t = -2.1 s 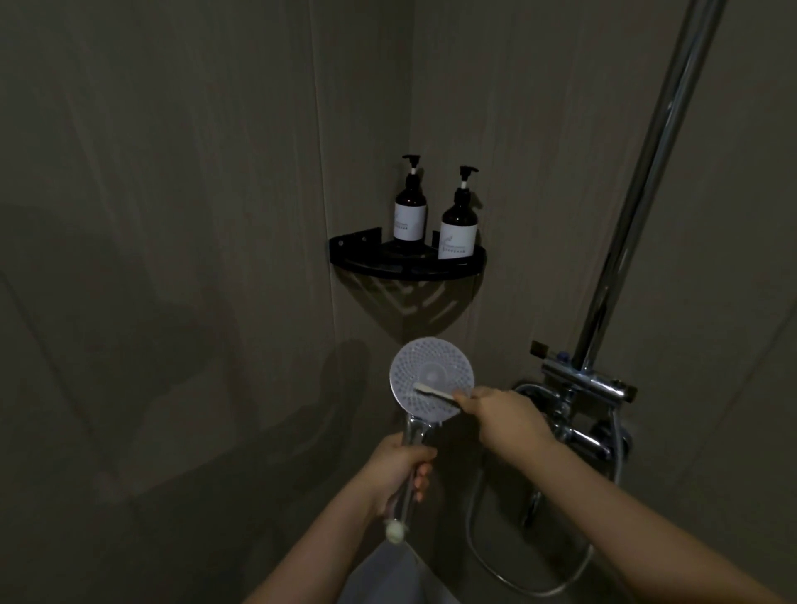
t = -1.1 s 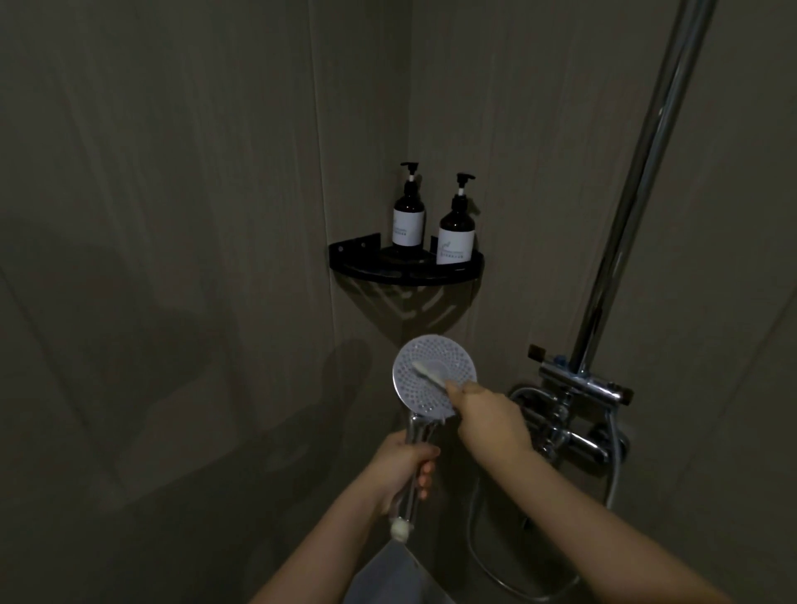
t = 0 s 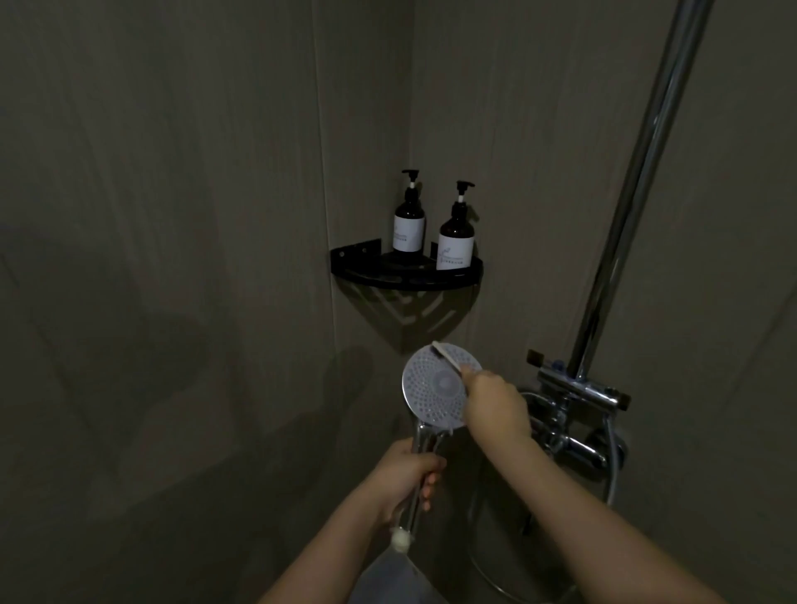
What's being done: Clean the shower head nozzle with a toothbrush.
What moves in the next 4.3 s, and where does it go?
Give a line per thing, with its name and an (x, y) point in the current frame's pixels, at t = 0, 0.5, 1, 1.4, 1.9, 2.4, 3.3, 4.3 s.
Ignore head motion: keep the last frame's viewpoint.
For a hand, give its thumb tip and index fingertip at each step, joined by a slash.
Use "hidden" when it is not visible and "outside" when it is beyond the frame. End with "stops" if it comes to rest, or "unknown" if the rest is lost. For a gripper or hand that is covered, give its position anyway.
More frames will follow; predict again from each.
round chrome handheld shower head: (436, 402) (421, 389) (422, 392) (417, 396) (424, 398) (416, 395) (440, 402) (449, 387)
white toothbrush: (458, 366) (437, 399) (476, 372) (471, 397) (474, 387) (460, 407) (454, 412) (458, 363)
left hand: (441, 466)/(435, 459) (431, 450)/(424, 445) (431, 454)/(422, 450) (430, 457)/(420, 452) (441, 454)/(434, 449) (436, 447)/(430, 447) (450, 465)/(441, 457) (445, 420)/(453, 443)
right hand: (471, 382)/(462, 359) (461, 420)/(431, 382) (499, 398)/(480, 362) (490, 416)/(474, 389) (492, 400)/(478, 378) (480, 421)/(460, 395) (488, 423)/(449, 393) (479, 376)/(454, 348)

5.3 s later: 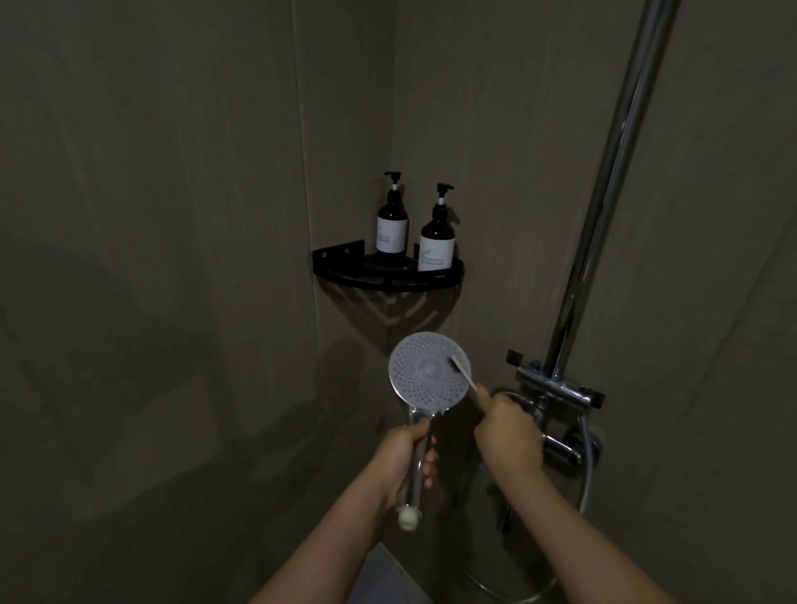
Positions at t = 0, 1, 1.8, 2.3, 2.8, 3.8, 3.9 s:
round chrome handheld shower head: (427, 390) (429, 391) (433, 392) (413, 402) (424, 447) stops
white toothbrush: (472, 385) (472, 382) (450, 383) (478, 428) (524, 476) (511, 488) (511, 489)
left hand: (426, 423)/(433, 446) (425, 424)/(432, 450) (430, 426)/(435, 447) (414, 433)/(421, 453) (428, 479)/(433, 496) stops
right hand: (492, 413)/(477, 389) (494, 409)/(478, 372) (470, 400)/(449, 365) (479, 434)/(464, 425) (507, 478)/(494, 489) (485, 484)/(489, 465) (484, 483)/(488, 465)

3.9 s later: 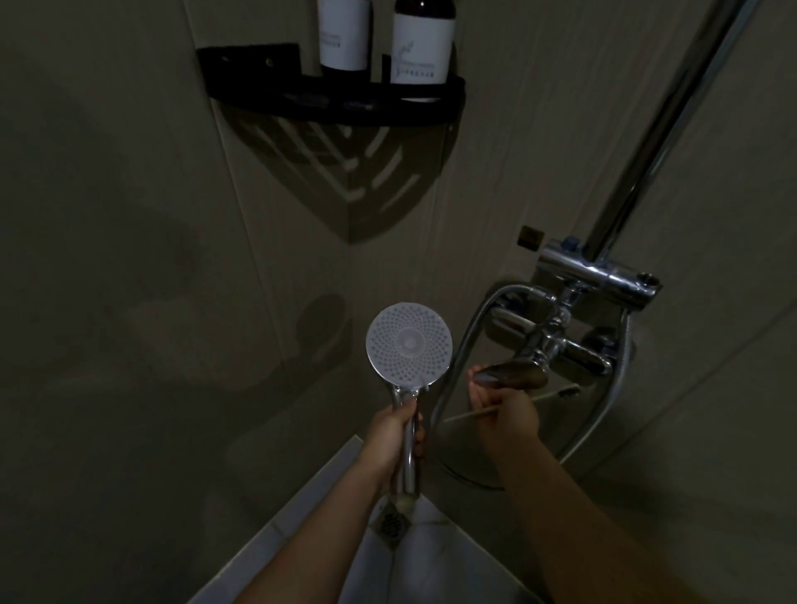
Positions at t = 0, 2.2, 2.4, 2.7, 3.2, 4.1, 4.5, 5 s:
round chrome handheld shower head: (408, 364) (396, 373) (374, 357) (345, 344) (375, 345) (380, 310) (385, 304) (291, 240)
white toothbrush: (513, 403) hidden (460, 370) (461, 350) (389, 309) (382, 285) (433, 257) (440, 243)
left hand: (414, 400)/(421, 423) (402, 408)/(410, 429) (383, 393)/(390, 417) (351, 385)/(358, 410) (376, 391)/(378, 418) (381, 361)/(383, 385) (382, 352)/(381, 376) (327, 278)/(334, 299)

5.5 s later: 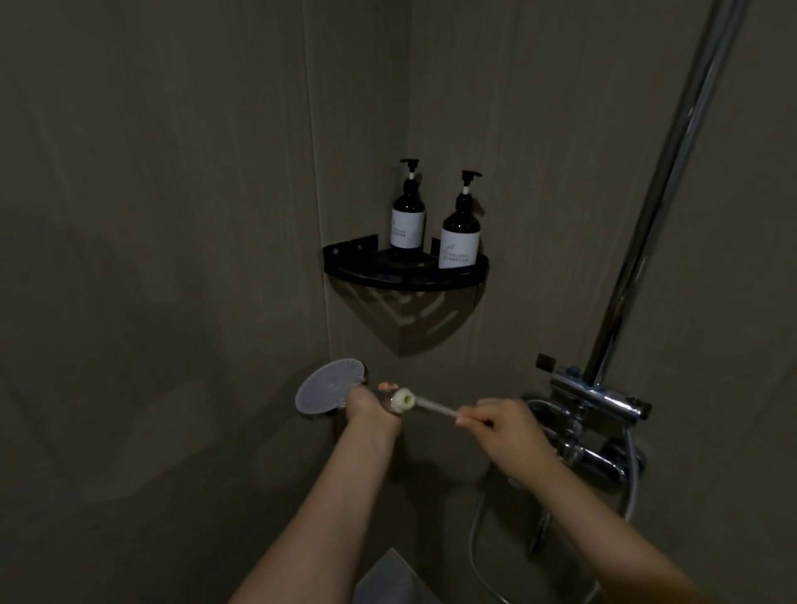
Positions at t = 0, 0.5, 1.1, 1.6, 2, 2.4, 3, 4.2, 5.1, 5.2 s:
round chrome handheld shower head: (341, 389) (349, 416) (347, 425) (357, 429) (353, 419) (359, 421) (448, 411) (470, 505) (488, 567) (492, 574)
white toothbrush: (452, 413) (452, 413) (451, 433) (449, 436) (472, 414) (468, 419) (458, 398) (573, 504) (550, 505) (550, 504)
left hand: (371, 385)/(376, 379) (379, 400)/(390, 387) (380, 408)/(389, 403) (386, 415)/(400, 406) (384, 400)/(393, 392) (389, 407)/(394, 399) (448, 450)/(455, 466) (463, 535)/(466, 554) outside outside
right hand: (457, 414)/(451, 412) (455, 420)/(448, 414) (463, 437)/(456, 439) (456, 445)/(452, 450) (473, 432)/(468, 430) (470, 444)/(468, 440) (466, 402)/(456, 395) (555, 497)/(542, 487) (533, 498)/(532, 477) (533, 498)/(531, 476)

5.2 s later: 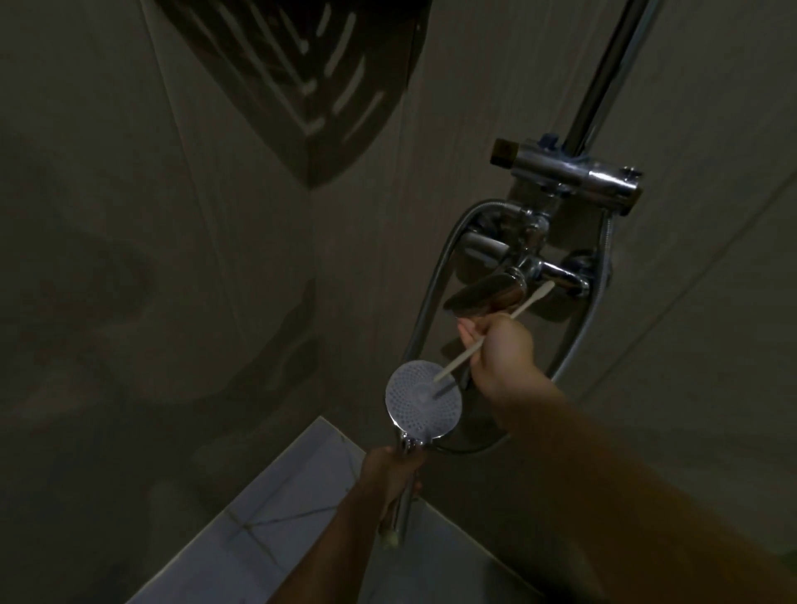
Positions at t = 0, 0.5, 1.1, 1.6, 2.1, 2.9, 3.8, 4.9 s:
round chrome handheld shower head: (420, 416) (444, 422) (439, 423) (441, 423) (442, 419) (436, 421) (440, 405) (331, 266)
white toothbrush: (494, 331) (498, 337) (506, 421) (465, 416) (457, 411) (550, 423) (466, 300) (447, 255)
left hand: (432, 455)/(425, 464) (447, 463)/(444, 475) (442, 458)/(439, 475) (439, 453)/(431, 474) (441, 448)/(435, 468) (444, 450)/(448, 473) (430, 431)/(416, 438) (324, 316)/(326, 324)
right hand: (474, 325)/(473, 304) (479, 325)/(476, 305) (503, 434)/(495, 429) (475, 424)/(469, 429) (464, 430)/(454, 404) (539, 425)/(528, 442) (460, 292)/(463, 302) (458, 276)/(448, 282)

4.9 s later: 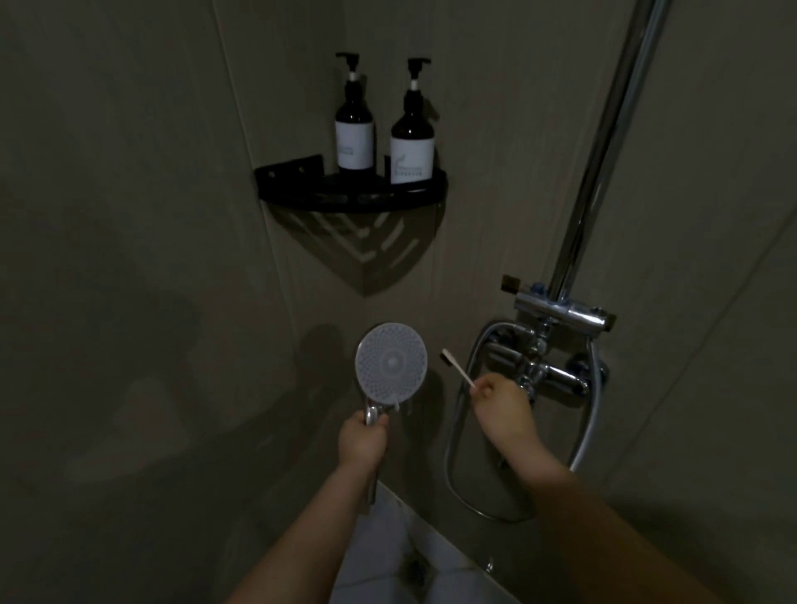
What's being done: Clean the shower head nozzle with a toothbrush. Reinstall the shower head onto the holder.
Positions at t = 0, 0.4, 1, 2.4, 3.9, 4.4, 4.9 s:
round chrome handheld shower head: (387, 379) (378, 353) (368, 334) (307, 266) (490, 270) (471, 271) (470, 256)
white toothbrush: (468, 379) (469, 366) (459, 283) (347, 188) (359, 182) stops
flexible metal shower hose: (508, 519) (508, 519) (508, 519) (508, 519) (508, 519) (562, 518) (546, 512)
left hand: (385, 417)/(386, 422) (371, 392)/(376, 401) (359, 377)/(364, 387) (304, 300)/(307, 303) (507, 324)/(516, 324) (490, 319)/(500, 320) (486, 306)/(496, 305)
right hand: (479, 389)/(472, 391) (478, 375)/(472, 381) (455, 303)/(452, 290) (351, 192)/(359, 188) (615, 342)/(603, 341) (585, 346)/(575, 336) (589, 349)/(602, 330)

